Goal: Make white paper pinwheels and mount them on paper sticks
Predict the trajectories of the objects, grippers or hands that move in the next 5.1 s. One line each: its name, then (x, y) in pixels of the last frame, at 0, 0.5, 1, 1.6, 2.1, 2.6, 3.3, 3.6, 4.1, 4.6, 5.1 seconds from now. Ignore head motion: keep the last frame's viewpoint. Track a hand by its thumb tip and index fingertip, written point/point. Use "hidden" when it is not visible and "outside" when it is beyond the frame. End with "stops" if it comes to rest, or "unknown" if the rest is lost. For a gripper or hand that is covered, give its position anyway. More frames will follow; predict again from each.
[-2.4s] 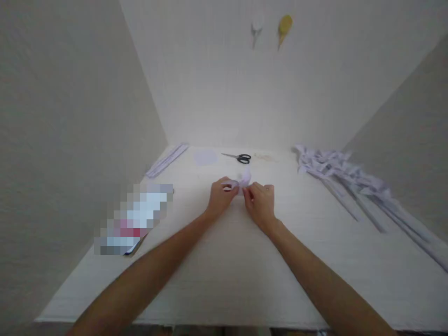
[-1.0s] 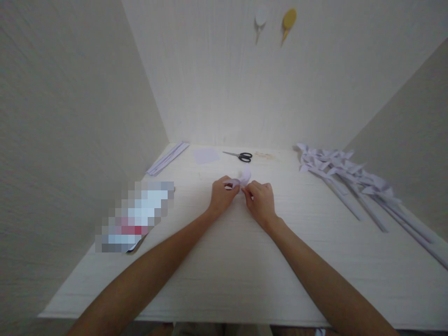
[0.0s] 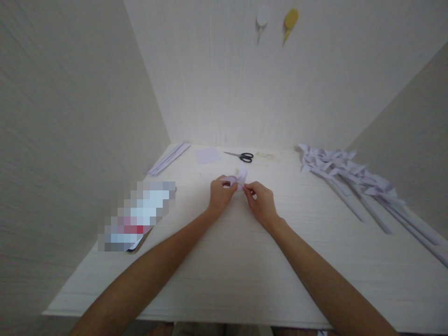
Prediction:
left hand: (237, 183)/(237, 184) (237, 184)/(238, 185) (238, 184)/(238, 184) (241, 185)/(239, 184) (242, 186)/(241, 185) (242, 185)/(243, 184) (238, 187)/(249, 187) (238, 188)/(250, 187) (237, 188)/(251, 186) (238, 187)/(247, 189) (238, 185)/(246, 188)

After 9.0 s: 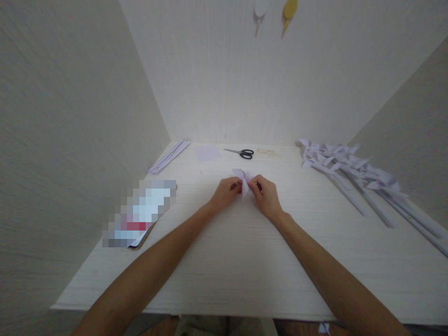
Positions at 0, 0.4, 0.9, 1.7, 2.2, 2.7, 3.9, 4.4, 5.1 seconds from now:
left hand: (241, 186)/(243, 192) (242, 187)/(244, 192) (243, 187)/(245, 191) (242, 179)/(242, 179) (243, 179)/(244, 180) (244, 180)/(245, 182) (243, 179)/(242, 180) (241, 180)/(241, 186) (242, 177)/(241, 188)

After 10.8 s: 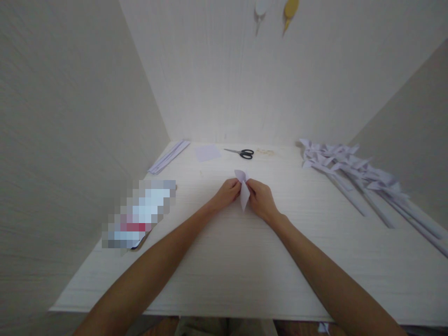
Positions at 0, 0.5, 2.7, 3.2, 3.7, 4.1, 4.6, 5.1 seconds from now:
white paper pinwheel head: (244, 188) (243, 186) (232, 174) (237, 180) (243, 186) (242, 185) (244, 187) (242, 189)
left hand: (243, 182)/(240, 191) (243, 180)/(239, 189) (235, 177)/(231, 177) unknown
right hand: (247, 187)/(246, 194) (248, 186)/(247, 191) (278, 172)/(275, 173) (272, 171)/(271, 172) (255, 178)/(250, 179) (245, 190)/(245, 180) (244, 191)/(242, 184) (244, 193)/(242, 188)

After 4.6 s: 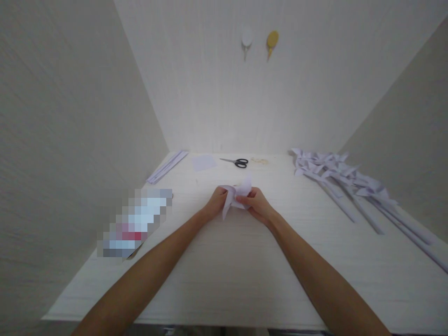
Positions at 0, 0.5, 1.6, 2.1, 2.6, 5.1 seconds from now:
white paper pinwheel head: (236, 195) (235, 197) (242, 184) stops
left hand: (239, 190)/(242, 195) (237, 189)/(238, 197) (173, 169)/(170, 165) (170, 167)/(168, 165) (170, 169)/(169, 166) (173, 155)/(172, 163)
right hand: (236, 199)/(234, 192) (236, 201)/(234, 196) (243, 187)/(241, 186) stops

